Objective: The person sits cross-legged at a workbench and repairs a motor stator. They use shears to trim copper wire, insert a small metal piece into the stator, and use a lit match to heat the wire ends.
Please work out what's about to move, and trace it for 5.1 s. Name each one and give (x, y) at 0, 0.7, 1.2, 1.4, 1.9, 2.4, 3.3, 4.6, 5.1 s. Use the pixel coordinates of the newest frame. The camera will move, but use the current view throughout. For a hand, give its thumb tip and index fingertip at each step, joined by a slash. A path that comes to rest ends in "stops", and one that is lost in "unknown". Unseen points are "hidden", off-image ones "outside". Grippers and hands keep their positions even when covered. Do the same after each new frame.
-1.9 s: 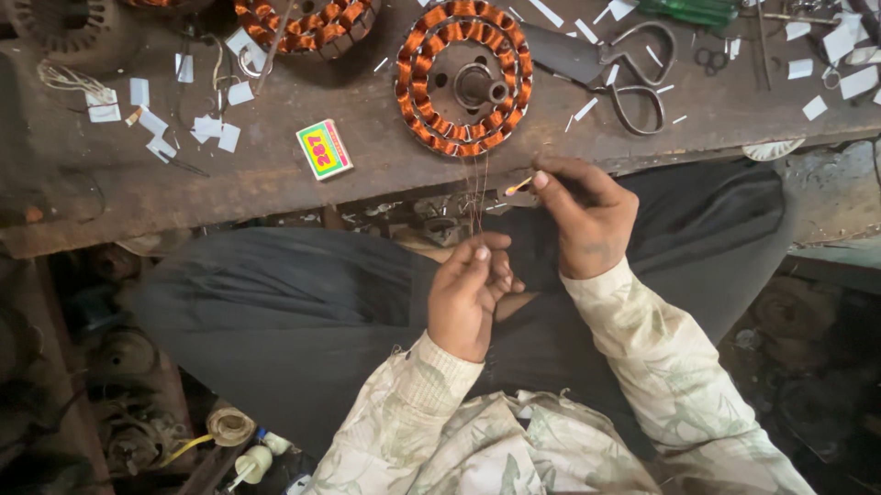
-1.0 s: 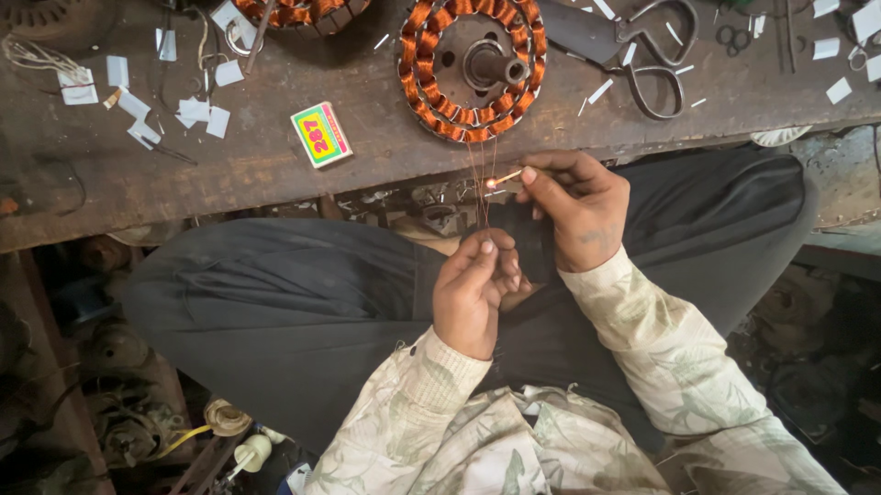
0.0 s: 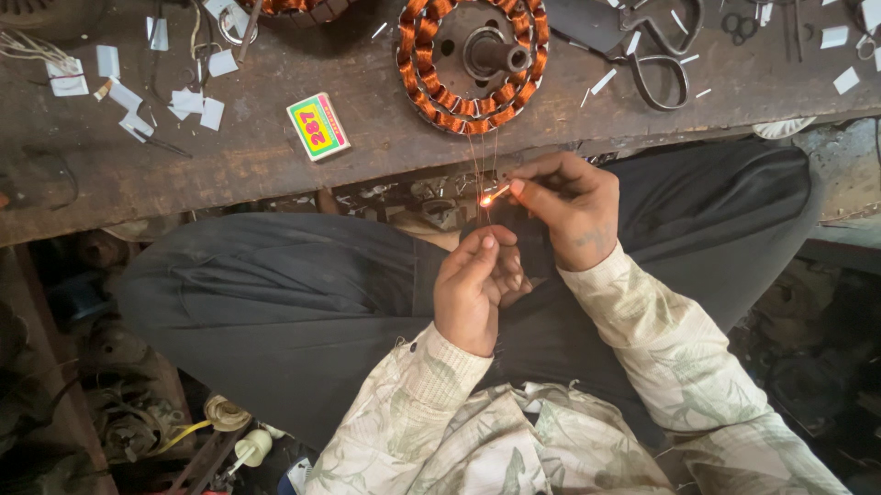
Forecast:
wooden matchstick: (498, 194) (494, 195) (495, 174) (499, 169) (496, 167) (498, 187) (499, 211) (497, 186) (509, 166)
right hand: (518, 187)/(518, 175) (518, 190)/(512, 174) (519, 174)/(515, 160) (524, 169)/(520, 155) (520, 169)/(519, 153) (521, 181)/(517, 168) (520, 200)/(517, 193) (522, 180)/(519, 171) (533, 166)/(534, 156)

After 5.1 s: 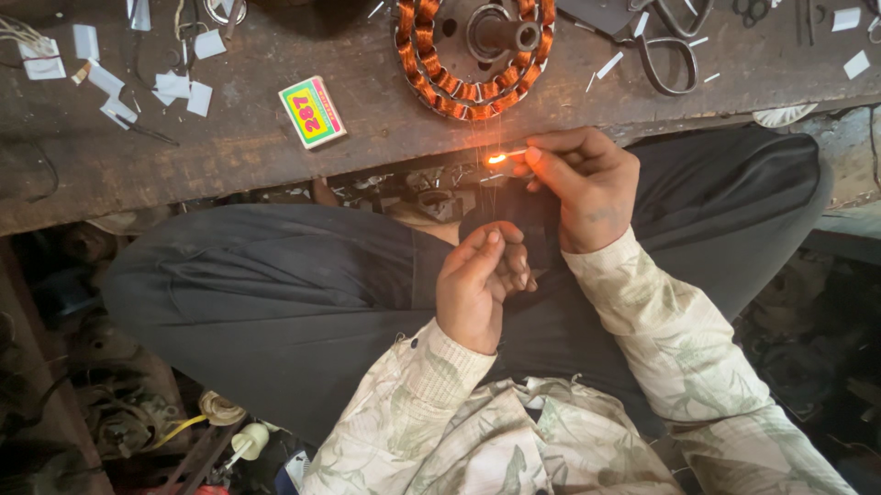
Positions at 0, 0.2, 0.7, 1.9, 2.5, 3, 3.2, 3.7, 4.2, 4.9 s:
wooden matchstick: (513, 154) (513, 162) (508, 161) (498, 165) (506, 191) (507, 196) (504, 184) (506, 172) (528, 132) (567, 60)
thin copper lead wires: (487, 176) (487, 176) (488, 177) (488, 177) (488, 171) (487, 172) (487, 171) (488, 176) (485, 159) (480, 129)
left hand: (490, 233)/(514, 238) (491, 233)/(515, 239) (491, 234)/(515, 240) (493, 235)/(516, 240) (491, 233)/(516, 241) (491, 233)/(516, 241) (491, 233)/(514, 240) (491, 234)/(515, 242) (471, 286)/(469, 256) (477, 174)/(491, 143)
right hand: (538, 154)/(539, 143) (540, 161)/(540, 150) (531, 161)/(530, 150) (520, 163)/(517, 154) (533, 184)/(528, 178) (529, 189)/(526, 186) (532, 183)/(526, 175) (530, 171)/(527, 164) (778, 419)/(739, 392) (536, 134)/(521, 90)

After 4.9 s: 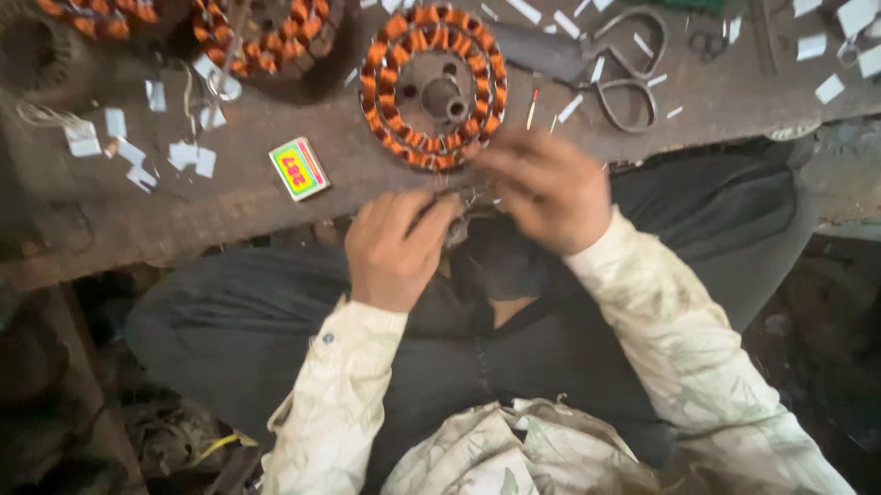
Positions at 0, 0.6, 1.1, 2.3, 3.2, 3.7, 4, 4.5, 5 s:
thin copper lead wires: (443, 184) (428, 189) (428, 191) (420, 207) (435, 175) (437, 184) (441, 183) (467, 196) (443, 229)
left hand: (445, 223)/(452, 197) (397, 255)/(364, 233) (437, 207)/(389, 184) (395, 242)/(379, 201) (432, 189)/(427, 171) (369, 187)/(353, 186) (240, 220)/(204, 220) (474, 227)/(487, 209) (450, 283)/(463, 276)
right hand: (499, 183)/(474, 150) (456, 198)/(428, 179) (451, 194)/(429, 179) (460, 191)/(430, 177) (458, 188)/(441, 173) (458, 187)/(438, 174) (467, 187)/(446, 178) (532, 364)/(484, 334) (515, 353)/(483, 349)

